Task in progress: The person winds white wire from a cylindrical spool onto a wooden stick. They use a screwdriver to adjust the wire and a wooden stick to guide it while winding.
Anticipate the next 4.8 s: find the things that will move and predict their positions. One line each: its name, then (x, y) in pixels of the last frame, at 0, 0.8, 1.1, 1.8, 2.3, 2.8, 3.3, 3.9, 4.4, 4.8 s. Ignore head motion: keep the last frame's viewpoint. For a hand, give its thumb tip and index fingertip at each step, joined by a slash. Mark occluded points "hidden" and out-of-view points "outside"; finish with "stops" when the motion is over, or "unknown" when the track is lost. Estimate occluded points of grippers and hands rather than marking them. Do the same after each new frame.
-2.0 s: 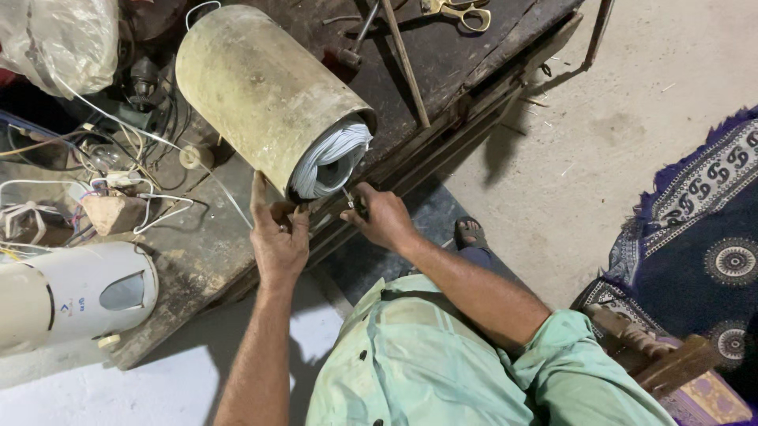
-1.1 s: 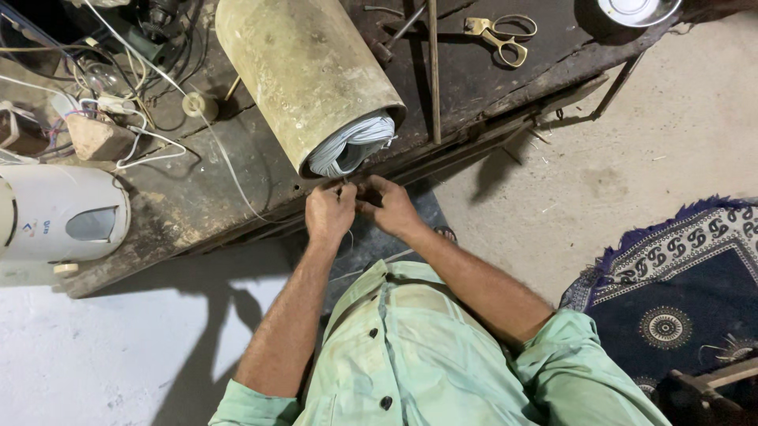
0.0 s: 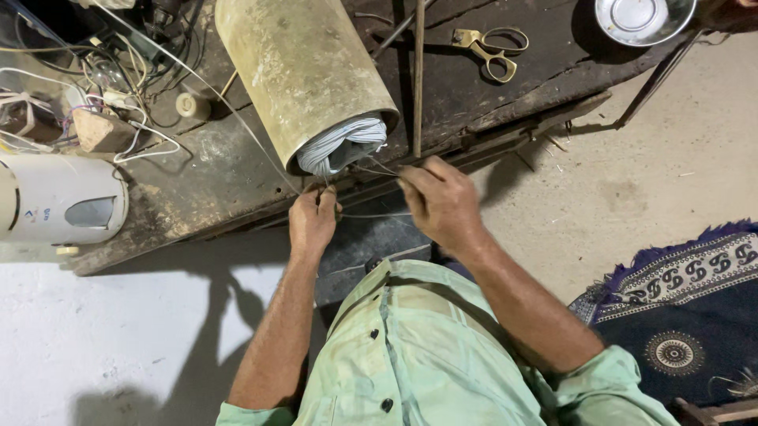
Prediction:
white wire: (370, 215) (438, 186) (429, 182) (292, 190) (356, 230) (301, 197) (284, 198) (286, 198) (288, 195) (282, 192)
left hand: (330, 190)/(334, 199) (327, 194)/(334, 204) (328, 193)/(339, 205) (331, 193)/(341, 200) (324, 186)/(335, 196) (330, 190)/(342, 195) (337, 189)/(343, 189) (332, 186)/(337, 189) (334, 199)/(329, 190) (330, 184)/(331, 178)
right hand: (401, 181)/(401, 174) (363, 184)/(362, 174) (359, 188)/(356, 177) (344, 186)/(347, 176) (362, 170)/(362, 174) (345, 183)/(353, 184) (341, 182)/(344, 178) (341, 182)/(344, 172) (334, 176)/(344, 172) (333, 173)/(341, 169)

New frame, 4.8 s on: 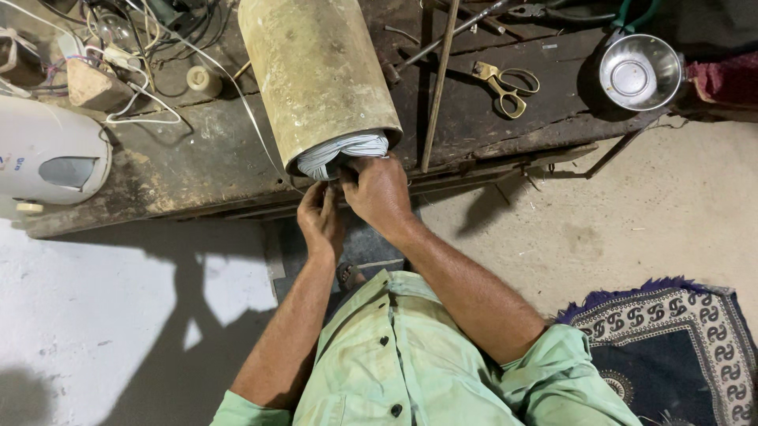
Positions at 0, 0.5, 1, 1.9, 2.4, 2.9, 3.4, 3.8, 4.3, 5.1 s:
beige cylindrical stator with white windings: (321, 78) (321, 78) (321, 78) (321, 78) (321, 78) (320, 70) (322, 70) (331, 65) (328, 67) (326, 72)
white wire: (288, 183) (277, 174) (278, 174) (284, 158) (356, 200) (352, 191) (356, 189) (361, 191) (367, 194) (355, 184)
green-handled bent screwdriver: hidden hidden hidden hidden hidden (323, 205) (329, 259) (311, 213) (307, 197) (344, 207)
left hand: (332, 184)/(332, 178) (336, 186)/(335, 183) (327, 176)/(325, 171) (331, 175)/(330, 181) (331, 181)/(317, 189) (326, 207)/(318, 216) (333, 259)/(326, 265) (315, 221)/(312, 229) (311, 203)/(307, 214) (329, 192)/(341, 196)
right hand: (342, 174)/(350, 170) (348, 177)/(350, 171) (349, 176)/(351, 170) (346, 179)/(345, 170) (356, 184)/(351, 176) (361, 180)/(349, 174) (369, 180)/(361, 175) (379, 177)/(370, 171) (376, 177)/(368, 172) (364, 184)/(358, 178)

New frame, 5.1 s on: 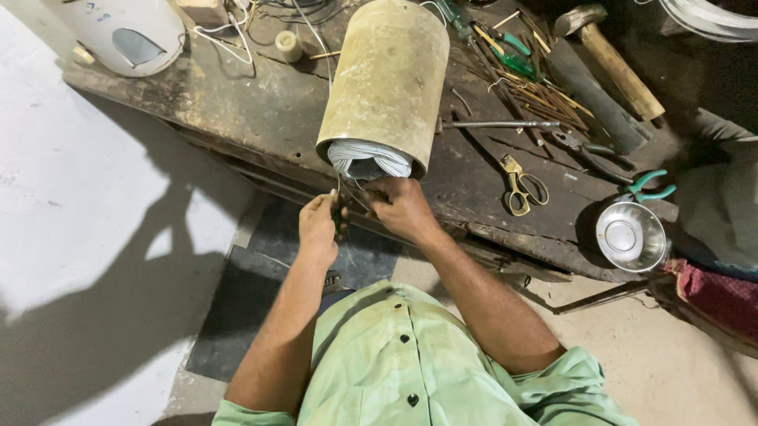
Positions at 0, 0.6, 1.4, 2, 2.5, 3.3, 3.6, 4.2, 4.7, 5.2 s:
white wire: (358, 192) (356, 197) (358, 195) (354, 195) (352, 191) (349, 187) (349, 179) (362, 190) (363, 227) (371, 227)
green-handled bent screwdriver: (338, 206) (326, 200) (326, 198) (327, 201) (325, 201) hidden hidden (322, 201) (319, 199) (326, 201)
left hand: (333, 187)/(341, 195) (330, 179)/(339, 185) (330, 172)/(343, 183) (334, 173)/(345, 185) (322, 171)/(340, 181) (330, 173)/(339, 176) (338, 173)/(346, 183) (326, 172)/(337, 174) (323, 173)/(338, 175) (333, 169)/(344, 186)

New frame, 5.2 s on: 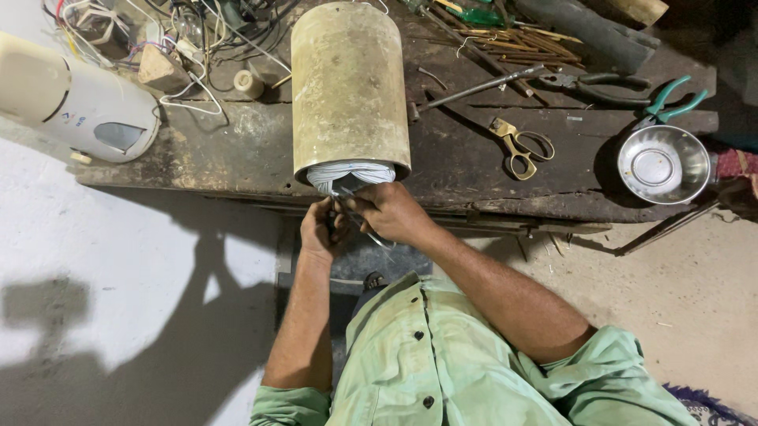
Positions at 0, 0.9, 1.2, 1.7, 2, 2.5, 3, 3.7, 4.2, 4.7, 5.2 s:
white wire: (374, 237) (348, 204) (354, 202) (359, 200) (317, 209) (327, 203) (334, 206) (339, 213) (346, 213) (347, 216) (345, 220)
green-handled bent screwdriver: (330, 220) (323, 204) (321, 199) (327, 189) (297, 238) (271, 231) (257, 147) stops
left hand: (324, 190)/(339, 202) (328, 201)/(324, 201) (317, 213)/(315, 207) (316, 217)/(314, 214) (279, 251)/(280, 246) (273, 236)/(277, 235) (305, 188)/(297, 183) (333, 217)/(349, 209) (359, 212)/(365, 211) (366, 214)/(370, 216) (334, 220)/(335, 211)
right hand: (351, 204)/(346, 202) (346, 223)/(353, 227) (356, 218)/(359, 220) (361, 211)/(361, 212) (365, 210)/(368, 212) (371, 214)/(368, 212) (382, 214)/(382, 228) (375, 218)/(367, 218) (372, 229)/(378, 230) (364, 245)/(367, 235) (375, 201)/(392, 204)

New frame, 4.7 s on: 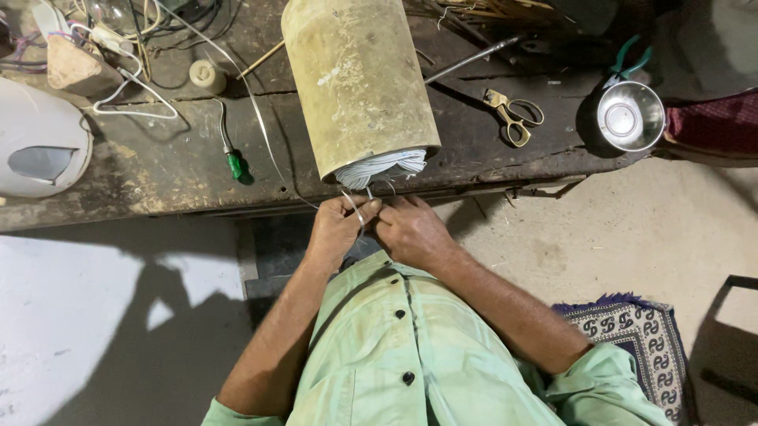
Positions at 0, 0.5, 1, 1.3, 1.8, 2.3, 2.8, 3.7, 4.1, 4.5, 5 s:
beige cylindrical stator with white windings: (359, 83) (359, 83) (359, 83) (359, 83) (359, 83) (314, 105) (270, 112) (261, 113) (299, 100) stops
white wire: (358, 211) (358, 216) (344, 226) (378, 220) (340, 207) (331, 214) (310, 220) (299, 217) (313, 210) (306, 237) (297, 243)
left hand: (377, 205)/(380, 206) (353, 218)/(353, 208) (323, 258)/(332, 252) (350, 253)/(352, 245) (331, 237)/(333, 237) (324, 234)/(329, 234) (314, 246)/(319, 253) (315, 260)/(313, 259) (322, 257)/(323, 258) (353, 210)/(342, 202) (355, 210)/(346, 203)
right hand: (383, 237)/(384, 227) (382, 190)/(396, 189) (394, 256)/(401, 255) (387, 236)/(385, 238) (381, 220)/(373, 236) (349, 238)/(344, 250) (344, 207)/(341, 224) (315, 193)/(328, 205) (330, 199)/(338, 200) (334, 203)/(328, 219) (336, 221)/(325, 240)

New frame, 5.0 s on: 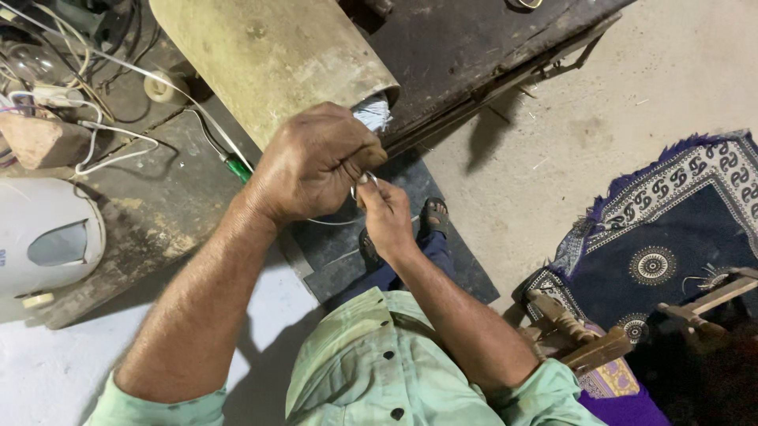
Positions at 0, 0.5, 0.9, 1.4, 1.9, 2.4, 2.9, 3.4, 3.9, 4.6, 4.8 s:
white wire: (336, 221) (344, 191) (342, 206) (347, 198) (345, 195) (343, 190) (348, 183) (347, 183) (343, 202) stops
left hand: (385, 156)/(371, 153) (343, 194)/(330, 190) (345, 167)/(335, 169) (355, 241)/(356, 247) (361, 227)/(358, 232) (350, 226)/(349, 234) (353, 216)/(359, 215) (389, 223)/(384, 223) (401, 224)/(393, 232) (307, 219)/(313, 229) (323, 208)/(329, 216)
right hand: (365, 183)/(362, 207) (348, 172)/(353, 191) (353, 165)/(348, 182) (363, 204)/(370, 173) (362, 213)/(352, 183) (358, 204)/(356, 201) (372, 210)/(370, 223) (349, 197)/(360, 211) (331, 164)/(343, 184) (382, 231)/(388, 209) (357, 257)/(363, 239)

